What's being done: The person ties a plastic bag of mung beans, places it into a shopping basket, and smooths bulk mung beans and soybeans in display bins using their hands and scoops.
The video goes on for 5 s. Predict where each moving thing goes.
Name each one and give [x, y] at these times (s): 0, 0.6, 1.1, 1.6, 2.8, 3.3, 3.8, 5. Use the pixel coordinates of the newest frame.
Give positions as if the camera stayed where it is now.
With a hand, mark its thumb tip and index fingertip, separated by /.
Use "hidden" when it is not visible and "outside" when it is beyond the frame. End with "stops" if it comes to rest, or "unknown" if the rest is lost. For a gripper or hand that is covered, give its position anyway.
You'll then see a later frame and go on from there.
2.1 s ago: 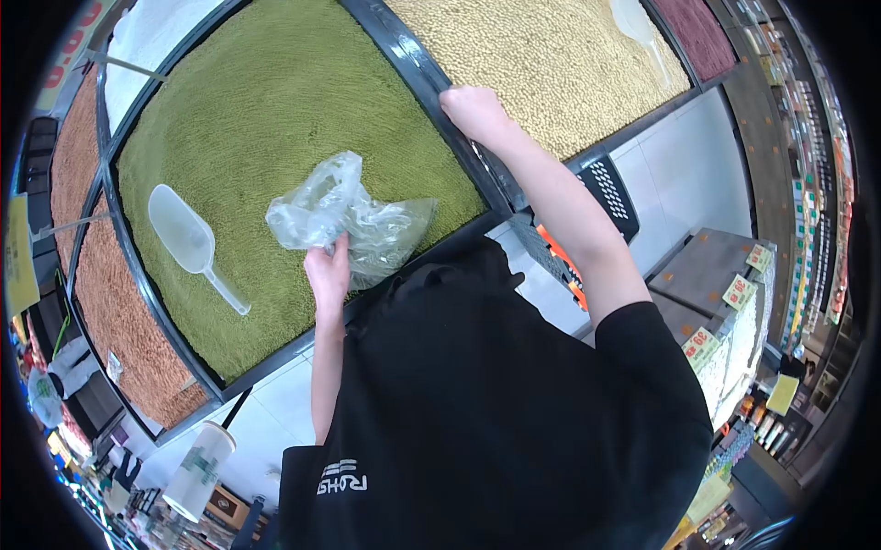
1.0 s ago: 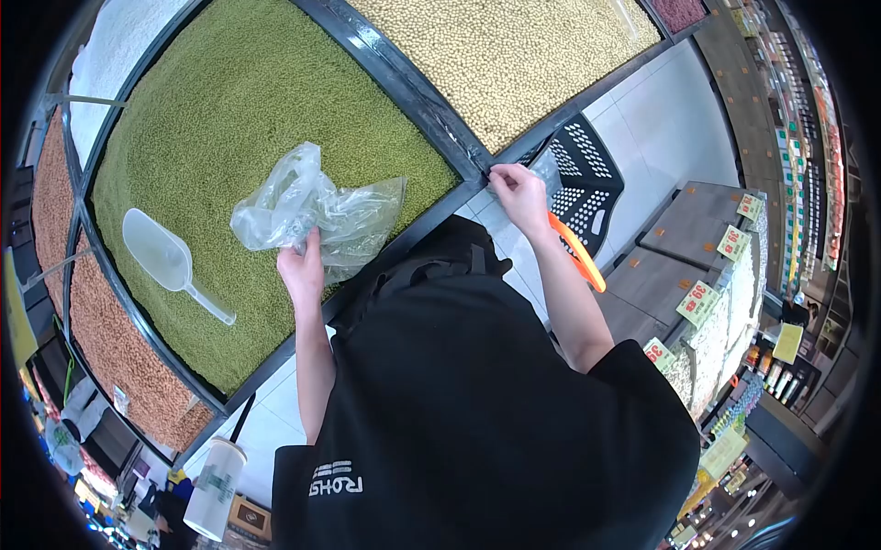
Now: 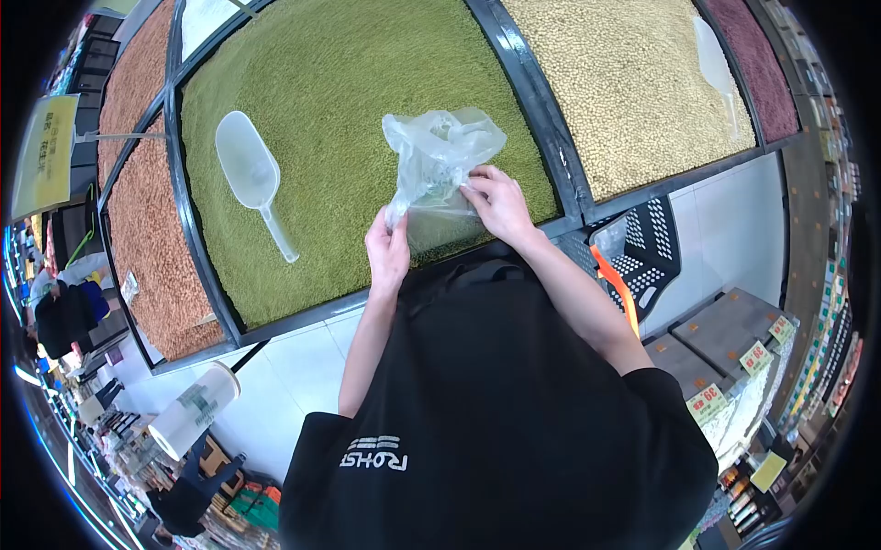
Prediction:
clear plastic bag: [440, 172] [414, 167] [413, 163] [417, 177] [439, 170] [442, 194] [435, 204] [438, 195]
left hand: [403, 213]/[405, 206] [413, 219]/[403, 205] [388, 183]/[401, 183] [387, 201]/[398, 196] [427, 190]/[435, 174] [450, 231]/[452, 228] [447, 234]/[443, 232] [443, 234]/[444, 223]
right hand: [464, 192]/[461, 182] [463, 170]/[463, 175] [458, 151]/[441, 163] [441, 184]/[427, 187] [497, 157]/[472, 167] [417, 136]/[426, 131] [413, 152]/[416, 130] [378, 112]/[375, 106]

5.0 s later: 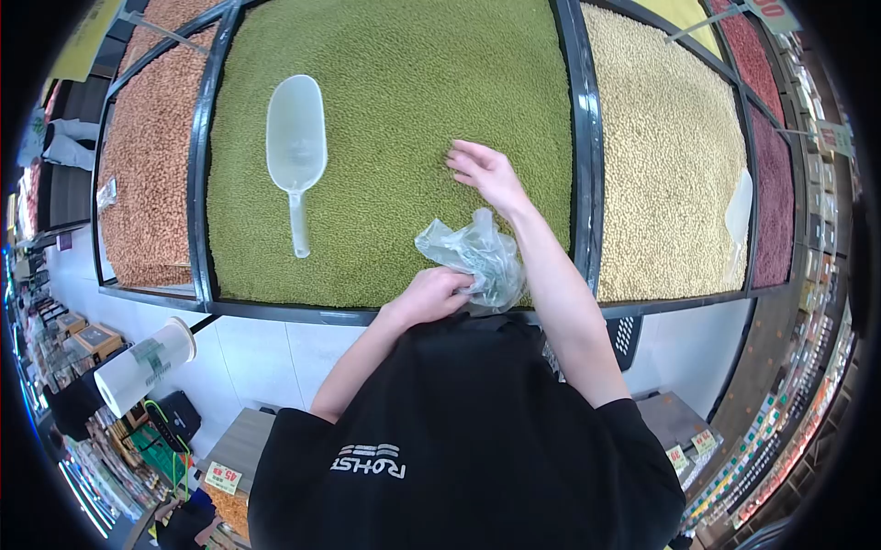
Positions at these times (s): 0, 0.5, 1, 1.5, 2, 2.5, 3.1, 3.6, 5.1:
clear plastic bag: [478, 258] [468, 247] [459, 243] [446, 231] [446, 223] [457, 227] [453, 227] [456, 237] [460, 232]
left hand: [469, 297]/[472, 286] [461, 289]/[472, 285] [427, 256]/[440, 256] [408, 234]/[424, 227] [434, 272]/[441, 262] [429, 237]/[443, 233] [416, 253]/[434, 249] [412, 272]/[414, 250] [352, 250]/[356, 242]
right hand: [458, 155]/[452, 143] [505, 248]/[498, 251] [484, 234]/[471, 224] [486, 268]/[493, 255] [501, 237]/[504, 250] [502, 218]/[484, 226] [514, 263]/[496, 235] [522, 269]/[532, 228] [557, 247]/[553, 228]

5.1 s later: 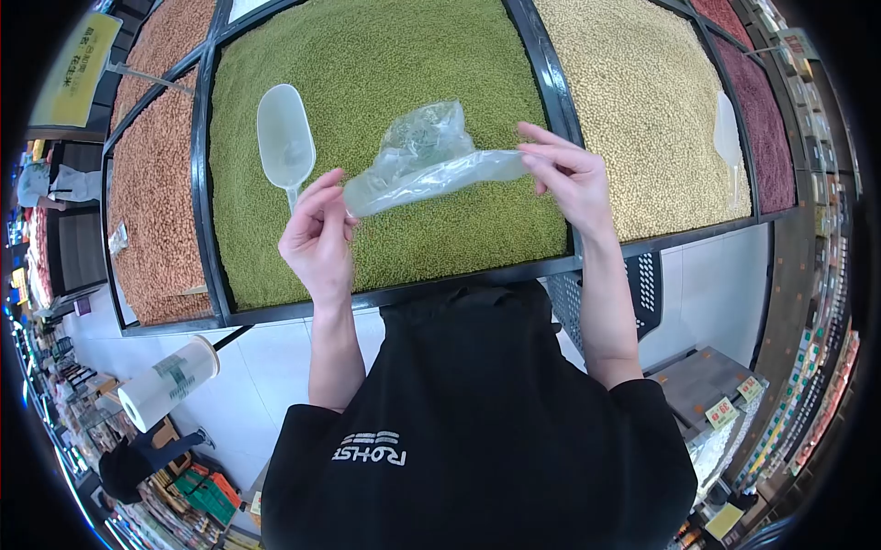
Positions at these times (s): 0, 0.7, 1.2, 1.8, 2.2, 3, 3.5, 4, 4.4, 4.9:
clear plastic bag: [429, 162] [431, 146] [420, 144] [415, 131] [427, 138] [455, 133] [516, 196] [475, 190] [451, 198] [450, 201]
left hand: [337, 197]/[339, 187] [336, 125]/[344, 119] [382, 152]/[313, 94] [314, 143]/[316, 128] [301, 142]/[301, 126] [415, 213]/[393, 159] [422, 219]/[432, 221] [364, 201]/[384, 178] [386, 226]/[385, 204] [374, 239]/[382, 230]
right hand: [526, 162]/[518, 147] [467, 168]/[482, 108] [438, 140]/[441, 118] [520, 90]/[518, 67] [531, 79]/[536, 62] [544, 91]/[527, 97] [595, 157]/[585, 149] [548, 191]/[543, 183] [563, 186]/[548, 181] [560, 184]/[544, 177]

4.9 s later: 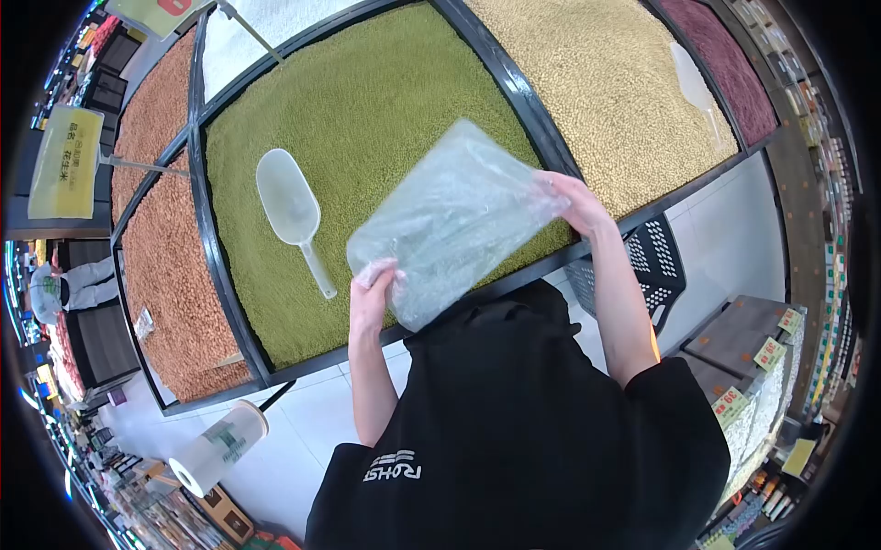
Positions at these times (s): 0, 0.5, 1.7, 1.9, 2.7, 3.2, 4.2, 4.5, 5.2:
clear plastic bag: [452, 220] [450, 204] [494, 219] [490, 231] [435, 209] [449, 239] [603, 304] [647, 302] [647, 294]
left hand: [391, 272]/[396, 262] [383, 266]/[374, 253] [416, 237]/[394, 219] [392, 247]/[364, 223] [361, 202]/[374, 217] [366, 233]/[343, 208] [632, 261]/[629, 254] [668, 257]/[665, 242] [649, 269]/[649, 253]
right hand: [546, 177]/[531, 175] [509, 146]/[507, 144] [564, 186]/[547, 178] [575, 195]/[563, 190] [504, 231]/[488, 229] [539, 232]/[532, 211] [653, 321]/[652, 307] [689, 317]/[684, 307] [654, 318]/[653, 315]

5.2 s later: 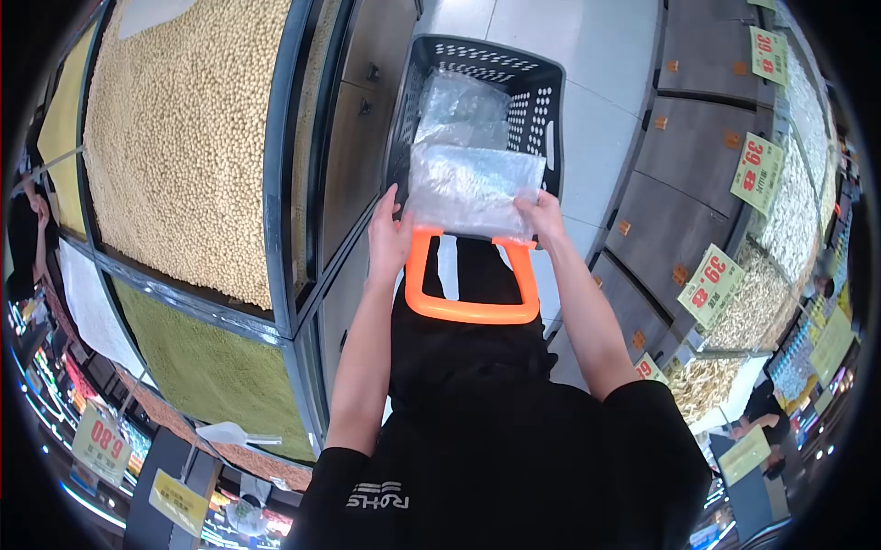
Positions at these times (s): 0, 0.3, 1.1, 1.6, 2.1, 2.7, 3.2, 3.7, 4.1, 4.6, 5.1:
clear plastic bag: [472, 190] [474, 171] [436, 155] stops
translucent plastic scoop: [227, 433] [227, 433] [227, 433] [227, 433] [227, 433] [227, 433] [228, 427] [192, 395] [191, 366] [195, 394] [226, 374]
left hand: [406, 211]/[391, 185] [384, 273]/[376, 255] [341, 370]/[334, 356] [258, 422]/[243, 422] [236, 398]/[222, 399] [216, 410]/[207, 407] [248, 437]/[248, 440] [235, 423]/[221, 423] [249, 416]/[234, 410] [216, 395]/[208, 396] [225, 415]/[212, 405]
right hand: [515, 200]/[513, 195] [502, 179]/[502, 175] [450, 219]/[450, 209] [259, 402]/[246, 384] [243, 397]/[220, 384] [206, 383]/[185, 376] [220, 413]/[204, 406] [228, 430]/[224, 416] [214, 390]/[219, 385] [211, 413]/[214, 401] [251, 400]/[253, 381]

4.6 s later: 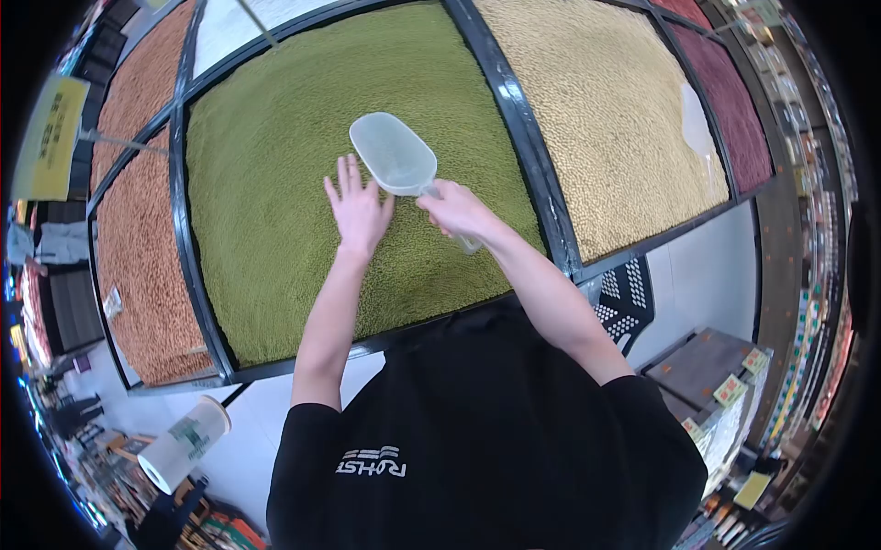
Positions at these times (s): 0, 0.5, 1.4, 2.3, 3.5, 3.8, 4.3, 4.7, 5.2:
translucent plastic scoop: [398, 158] [462, 212] [440, 121] [399, 253] [454, 256] [495, 166] [473, 182] [423, 199] [352, 207]
left hand: [389, 192]/[373, 175] [403, 220]/[395, 191] [422, 263]/[408, 235] [339, 274]/[323, 256] [389, 302]/[372, 280] [395, 302]/[378, 280] [391, 302]/[387, 281] stops
right hand: [425, 201]/[426, 200] [478, 263]/[483, 254] [445, 157]/[446, 162] [436, 296]/[442, 278] [478, 308]/[481, 301] [495, 200]/[490, 206] [478, 229]/[478, 232] [438, 248]/[442, 250] [390, 249]/[401, 234]

